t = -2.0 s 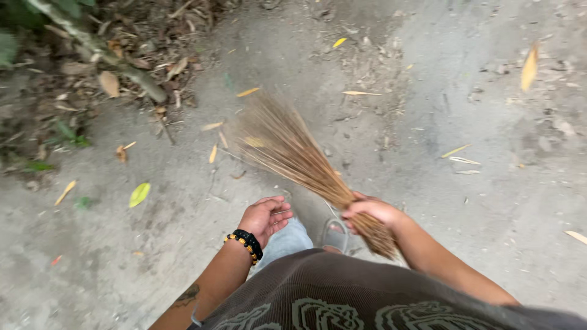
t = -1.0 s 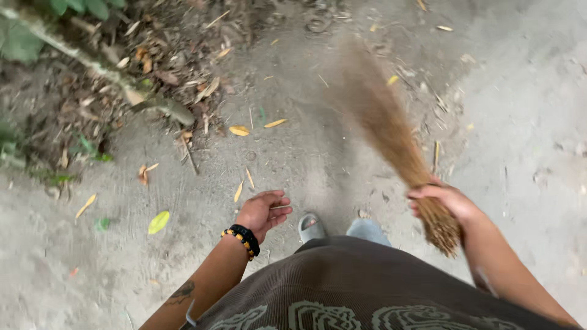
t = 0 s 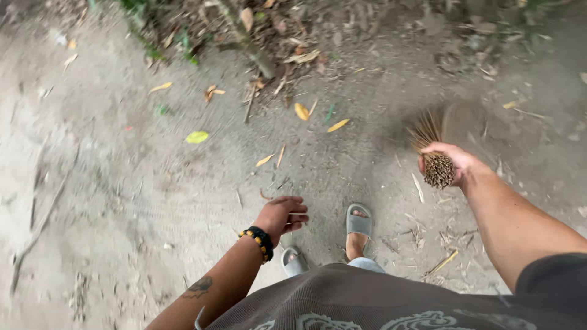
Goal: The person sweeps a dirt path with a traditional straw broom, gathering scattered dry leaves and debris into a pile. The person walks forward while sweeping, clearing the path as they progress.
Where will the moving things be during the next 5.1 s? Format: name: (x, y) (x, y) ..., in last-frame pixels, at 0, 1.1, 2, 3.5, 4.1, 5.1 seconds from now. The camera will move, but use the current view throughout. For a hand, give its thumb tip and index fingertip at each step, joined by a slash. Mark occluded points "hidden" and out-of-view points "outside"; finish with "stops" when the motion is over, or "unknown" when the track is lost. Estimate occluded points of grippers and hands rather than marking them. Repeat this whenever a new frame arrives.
straw hand broom: (438, 151) (317, 187) (226, 203) (123, 56) (74, 92) outside
yellow-green oval leaf: (196, 138) (196, 138) (196, 138) (196, 138) (63, 77) hidden
left hand: (295, 202)/(302, 199) (253, 267)/(259, 259) (163, 260)/(173, 254) (54, 184)/(67, 181) outside outside
right hand: (426, 147)/(422, 155) (335, 215)/(337, 208) (242, 220)/(247, 224) (122, 76)/(135, 78) (81, 82)/(84, 87) outside

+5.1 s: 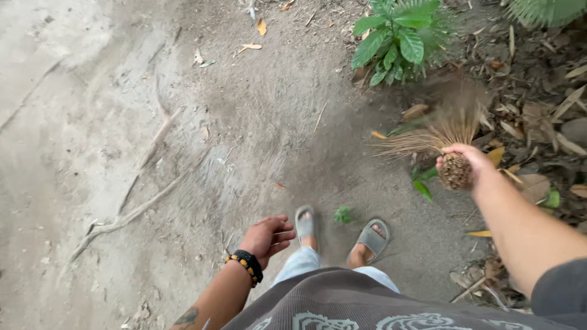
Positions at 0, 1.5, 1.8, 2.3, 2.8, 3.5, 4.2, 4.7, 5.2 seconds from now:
straw hand broom: (449, 145) (491, 243) outside outside outside outside outside outside outside
left hand: (279, 218)/(286, 217) (409, 107)/(412, 114) (440, 177)/(439, 184) (546, 261)/(541, 265) outside outside outside outside unknown
right hand: (444, 147)/(441, 152) (423, 266)/(473, 276) outside outside outside outside outside outside outside

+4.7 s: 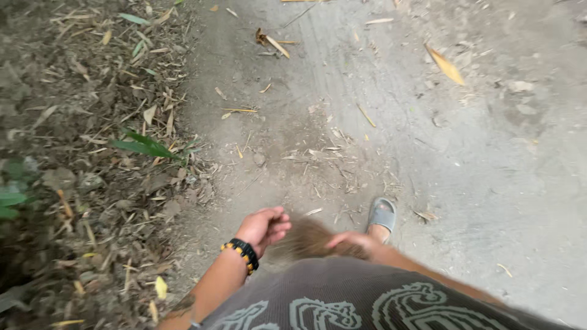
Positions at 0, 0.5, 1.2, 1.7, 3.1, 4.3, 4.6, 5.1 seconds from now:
straw hand broom: (312, 243) (436, 107) (455, 12) (271, 40) outside outside outside outside
long tan bamboo leaf: (446, 65) (446, 65) outside outside stops
left hand: (276, 215)/(283, 214) (339, 161)/(341, 161) (289, 103)/(294, 105) (221, 70)/(226, 72) outside outside outside outside
right hand: (341, 240)/(336, 240) (427, 144)/(425, 150) (428, 45)/(429, 48) (283, 51)/(286, 58) outside outside outside outside

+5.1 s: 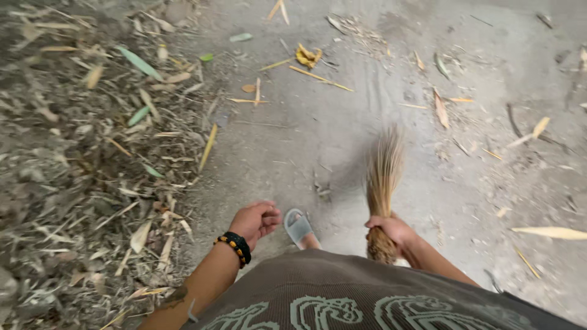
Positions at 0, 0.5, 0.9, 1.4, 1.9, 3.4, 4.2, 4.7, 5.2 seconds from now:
straw hand broom: (382, 191) (347, 156) (284, 133) (414, 41) (280, 17) outside (346, 56) (432, 8) (547, 41)
crumpled yellow leaf: (307, 57) (307, 57) (307, 57) (307, 57) outside hidden hidden hidden hidden
left hand: (268, 204)/(273, 202) (238, 190)/(244, 189) (226, 167)/(232, 166) (277, 78)/(280, 80) (267, 33)/(271, 35) outside outside outside outside
right hand: (368, 225)/(371, 218) (362, 182)/(359, 171) (285, 151)/(289, 158) (412, 71)/(411, 81) (304, 36)/(293, 32) (314, 18)/(320, 19) (344, 73)/(339, 85) (418, 27)/(415, 31) (516, 42)/(512, 52)

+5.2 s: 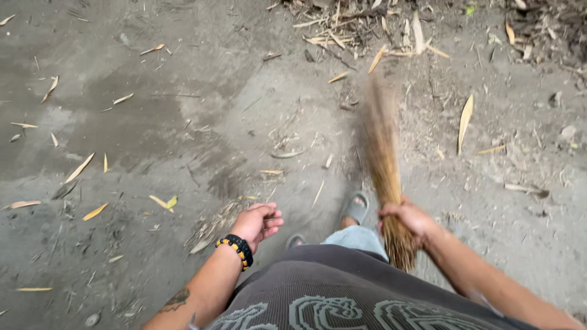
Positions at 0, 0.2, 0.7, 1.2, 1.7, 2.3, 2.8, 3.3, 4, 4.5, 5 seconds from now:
straw hand broom: (388, 179) (317, 179) (438, 64) (492, 61) (434, 133) (463, 72) (483, 36) outside outside outside outside
long pale yellow bamboo leaf: (465, 121) (465, 121) (465, 121) (465, 121) (465, 121) (465, 121) outside outside stops
left hand: (270, 210)/(275, 206) (284, 167)/(287, 165) (323, 111)/(324, 113) (372, 45)/(374, 49) (374, 2)/(377, 9) outside outside outside outside outside outside
right hand: (382, 210)/(383, 207) (354, 197)/(347, 202) (430, 96)/(431, 91) (482, 84)/(482, 86) (407, 112)/(401, 120) (425, 88)/(438, 97) (466, 34)/(459, 42) (558, 100)/(549, 104) outside outside outside

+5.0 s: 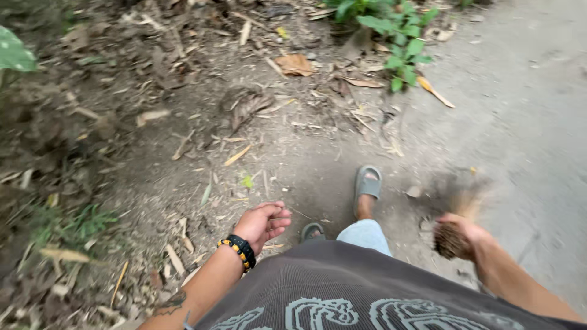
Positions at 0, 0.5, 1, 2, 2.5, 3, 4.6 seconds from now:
straw hand broom: (457, 215) (453, 122) (390, 88) (284, 7) outside (330, 29) (326, 187)
left hand: (275, 207)/(281, 205) (360, 126)/(363, 127) (337, 107)/(339, 107) (248, 72)/(253, 72) (293, 68)/(293, 69) (321, 62)/(318, 65) (389, 248)/(381, 244)
right hand: (437, 217)/(435, 228) (482, 155)/(472, 147) (397, 109)/(396, 115) (292, 30)/(292, 36) outside (346, 13)/(351, 19) (328, 159)/(335, 158)

